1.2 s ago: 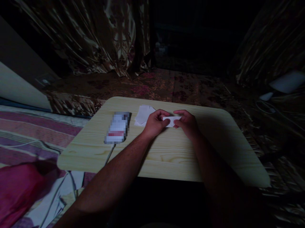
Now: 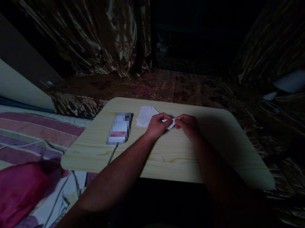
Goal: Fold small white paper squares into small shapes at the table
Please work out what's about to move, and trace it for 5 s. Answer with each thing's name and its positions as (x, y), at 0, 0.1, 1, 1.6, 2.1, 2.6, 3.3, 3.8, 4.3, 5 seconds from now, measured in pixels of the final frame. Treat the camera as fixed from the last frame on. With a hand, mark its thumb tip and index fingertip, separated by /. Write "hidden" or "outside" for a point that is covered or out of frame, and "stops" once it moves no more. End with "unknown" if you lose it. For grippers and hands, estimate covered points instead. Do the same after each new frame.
right hand: (175, 120)/(175, 121) (175, 120)/(175, 121) (175, 121)/(175, 124) (175, 122)/(175, 125) (175, 122)/(176, 125) (176, 120)/(177, 124) (178, 119)/(178, 123) (179, 118)/(179, 122) (179, 119)/(180, 122) (180, 114)/(180, 115)

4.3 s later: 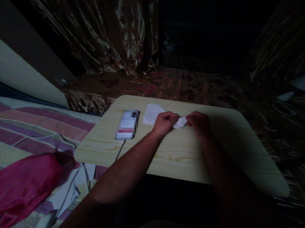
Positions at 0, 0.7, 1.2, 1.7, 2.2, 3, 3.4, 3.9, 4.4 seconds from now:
small folded white paper: (181, 122) (183, 121) (180, 117) stops
right hand: (187, 117)/(188, 121) (188, 113)/(187, 114) (186, 116)/(187, 116) (183, 118)/(184, 118) (182, 120)/(183, 119) (183, 119)/(184, 122) stops

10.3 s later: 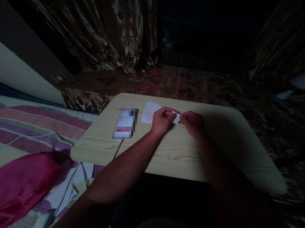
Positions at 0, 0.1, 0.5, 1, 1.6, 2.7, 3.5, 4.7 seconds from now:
left hand: (178, 114)/(175, 112) (178, 114)/(175, 113) (178, 115)/(175, 113) (179, 115)/(176, 115) (179, 116)/(176, 116) (176, 114)/(174, 115) (179, 116)/(175, 119) (180, 121)/(176, 122)

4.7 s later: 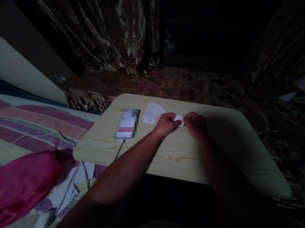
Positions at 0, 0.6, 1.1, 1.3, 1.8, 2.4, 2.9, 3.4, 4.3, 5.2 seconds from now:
left hand: (182, 122)/(178, 123) (182, 119)/(177, 122) (182, 120)/(178, 121) (180, 118)/(179, 119) (178, 119)/(177, 119) (182, 119)/(177, 121) (181, 118)/(178, 119) (178, 117)/(176, 117) (181, 119)/(178, 119) (178, 118)/(176, 115)

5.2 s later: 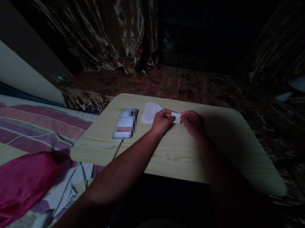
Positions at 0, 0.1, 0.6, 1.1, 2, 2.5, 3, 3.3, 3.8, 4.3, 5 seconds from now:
left hand: (176, 118)/(174, 115) (175, 118)/(173, 112) (177, 117)/(175, 111) (177, 118)/(176, 110) (177, 117)/(176, 110) (177, 117)/(176, 110) (177, 118)/(175, 111) (178, 119)/(177, 112) (180, 119)/(177, 120) stops
right hand: (182, 117)/(182, 116) (182, 117)/(182, 115) (180, 119)/(180, 112) (178, 120)/(179, 112) (178, 121)/(179, 112) (180, 120)/(180, 112) (180, 118)/(180, 112) (183, 114)/(181, 115) (183, 116)/(183, 118) (182, 117)/(182, 119) (181, 119)/(182, 121)

